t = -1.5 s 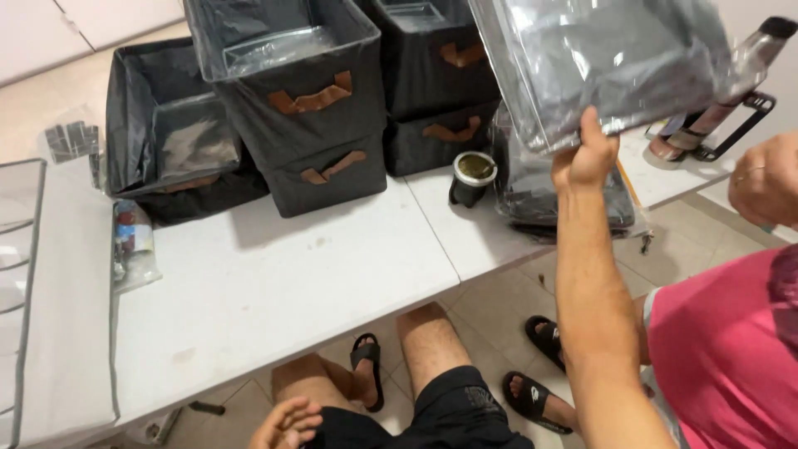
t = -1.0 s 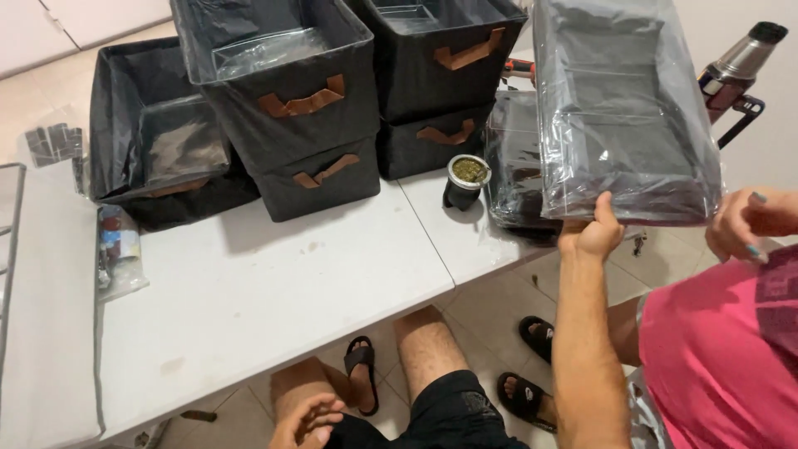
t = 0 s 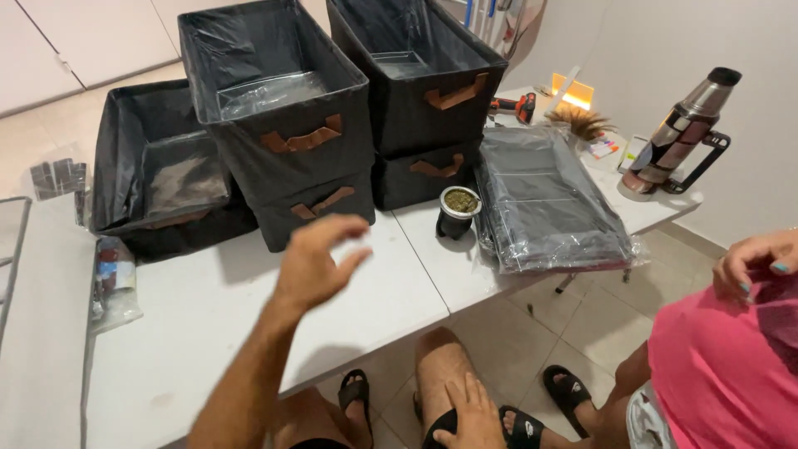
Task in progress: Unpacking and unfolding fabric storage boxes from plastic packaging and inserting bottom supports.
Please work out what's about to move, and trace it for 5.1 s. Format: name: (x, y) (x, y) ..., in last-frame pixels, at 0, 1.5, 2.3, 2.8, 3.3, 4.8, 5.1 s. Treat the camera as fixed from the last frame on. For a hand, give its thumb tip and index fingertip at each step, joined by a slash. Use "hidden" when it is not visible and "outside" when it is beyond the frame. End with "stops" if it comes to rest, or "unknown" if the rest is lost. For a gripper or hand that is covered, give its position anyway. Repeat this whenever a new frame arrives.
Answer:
dark gray fabric storage box: (277, 97) (152, 264) (306, 343) (306, 332) (306, 332) (306, 332) (295, 334)
clear plastic bag: (271, 95) (174, 290) (301, 358) (310, 362) (315, 354) (201, 167) (201, 167)
left hand: (366, 248)/(366, 230) outside/(2, 420) (139, 393)/(141, 396) (326, 325)/(351, 323) (348, 314)/(352, 306) (309, 273)/(308, 251) (410, 354)/(437, 334)
right hand: (437, 436)/(449, 380) (483, 376)/(485, 343) (470, 345)/(461, 303) (432, 432)/(436, 385) (442, 422)/(451, 378) (471, 388)/(476, 352) (447, 373)/(448, 322)

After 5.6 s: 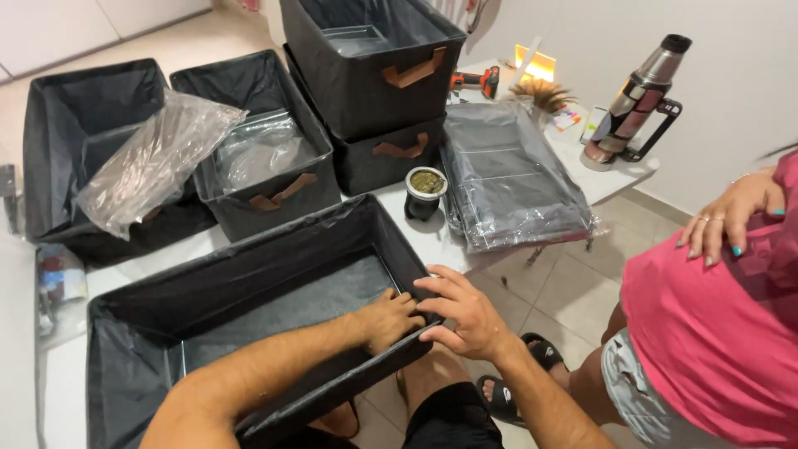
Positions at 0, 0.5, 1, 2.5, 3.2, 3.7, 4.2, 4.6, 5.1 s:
dark gray fabric storage box: (259, 327) (261, 315) (271, 325) (275, 331) (272, 319) (276, 320) (264, 332) (284, 335) (288, 339)
left hand: (402, 343)/(420, 329) (415, 336)/(413, 333) (357, 306)/(379, 260) (216, 415)/(202, 398) (228, 332)/(216, 340) (252, 369)/(260, 361) (136, 337)/(103, 316) (144, 358)/(149, 367) (151, 381)/(124, 374)
right hand: (419, 340)/(416, 308) (418, 336)/(424, 315) (419, 333)/(437, 317) (362, 364)/(373, 361) (345, 358)/(347, 359) (347, 349)/(344, 346) (425, 305)/(436, 271) (406, 305)/(400, 294) (402, 316)/(412, 293)

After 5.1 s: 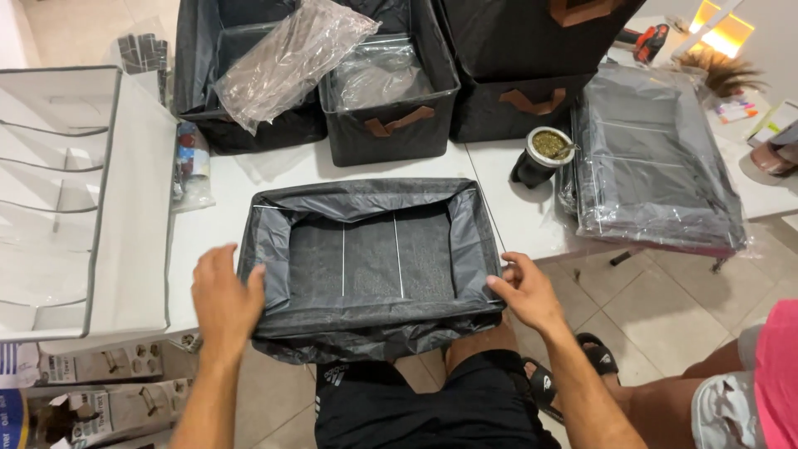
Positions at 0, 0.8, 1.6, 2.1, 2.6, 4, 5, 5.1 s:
dark gray fabric storage box: (374, 268) (368, 261) (374, 256) (373, 253) (377, 245) stops
left hand: (261, 269)/(240, 256) (373, 321)/(388, 301) (409, 374)/(412, 347) (366, 257)/(353, 261) (358, 237)/(359, 234) (348, 230)/(347, 225) (401, 215)/(398, 215) (400, 212)/(395, 211)
right hand: (490, 279)/(504, 259) (362, 197)/(379, 203) (527, 255)/(519, 220) (413, 257)/(421, 247) (401, 240)/(413, 230) (420, 181)/(422, 177) (446, 192)/(433, 184) (449, 192)/(434, 182)

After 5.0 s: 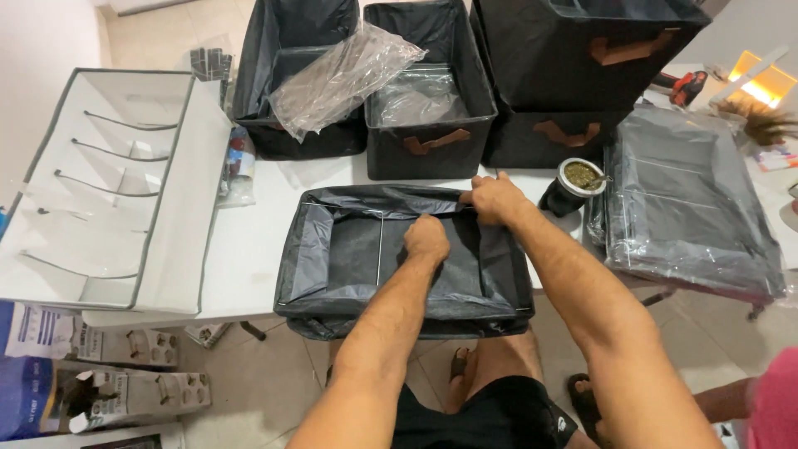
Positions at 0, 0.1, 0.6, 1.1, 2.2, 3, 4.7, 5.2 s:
dark gray fabric storage box: (405, 259) (404, 258) (406, 257) (404, 259) (419, 249) (419, 244) (417, 263) (417, 263)
left hand: (434, 232)/(430, 232) (433, 230)/(428, 228) (438, 228)/(440, 234) (432, 239)/(428, 232) (386, 331)/(386, 322) (386, 333)/(384, 313) unknown
right hand: (479, 215)/(466, 206) (482, 214)/(468, 203) (472, 220)/(474, 208) (512, 212)/(516, 179) (462, 308)/(453, 297) (400, 327)/(385, 292) (523, 349)/(536, 330) (532, 357)/(536, 362)

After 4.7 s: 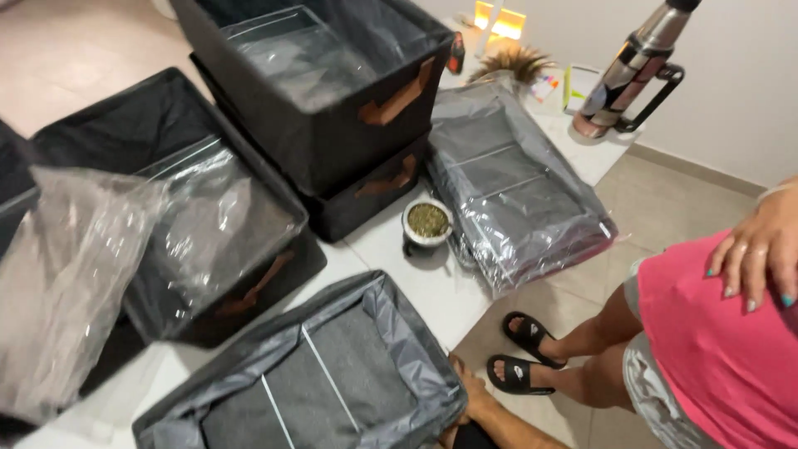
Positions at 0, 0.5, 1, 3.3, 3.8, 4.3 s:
right hand: (443, 402)/(445, 367) (455, 391)/(460, 387) (457, 421)/(466, 388) (459, 415)/(455, 398) (457, 433)/(454, 390) outside/(462, 435)

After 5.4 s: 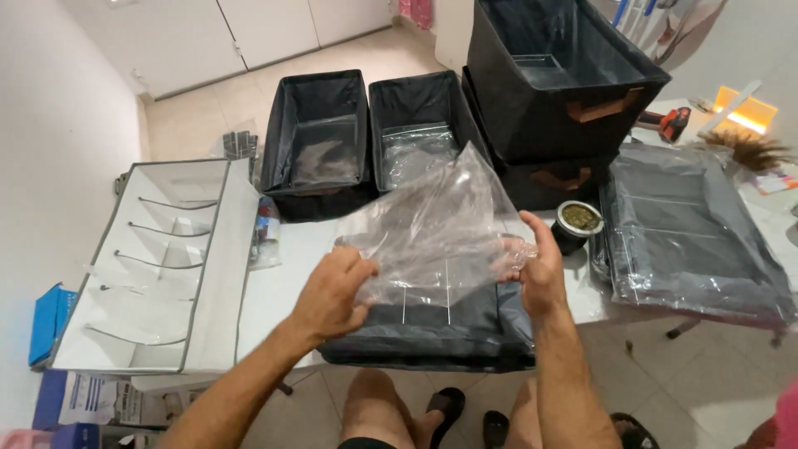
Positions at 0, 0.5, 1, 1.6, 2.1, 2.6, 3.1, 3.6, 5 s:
dark gray fabric storage box: (426, 312) (426, 312) (426, 312) (426, 312) (426, 312) (426, 312) (426, 312) (429, 317) (423, 348)
clear plastic bag: (436, 234) (426, 306) (406, 252) (400, 255) (437, 273) (443, 276) (394, 251) (393, 250) (410, 301)
left hand: (379, 300)/(375, 270) (393, 271)/(389, 267) (341, 137)/(330, 140) (550, 220)/(557, 207) (314, 286)/(282, 281) (312, 254)/(304, 243) (274, 208)/(279, 201) (281, 199)/(283, 194) (361, 376)/(360, 369)
right hand: (522, 248)/(523, 215) (504, 292)/(508, 271) (481, 384)/(488, 340) (505, 268)/(519, 230) (531, 329)/(538, 305) (528, 348)/(533, 331) (548, 349)/(553, 349) (526, 384)/(519, 370) (500, 317)/(491, 310)

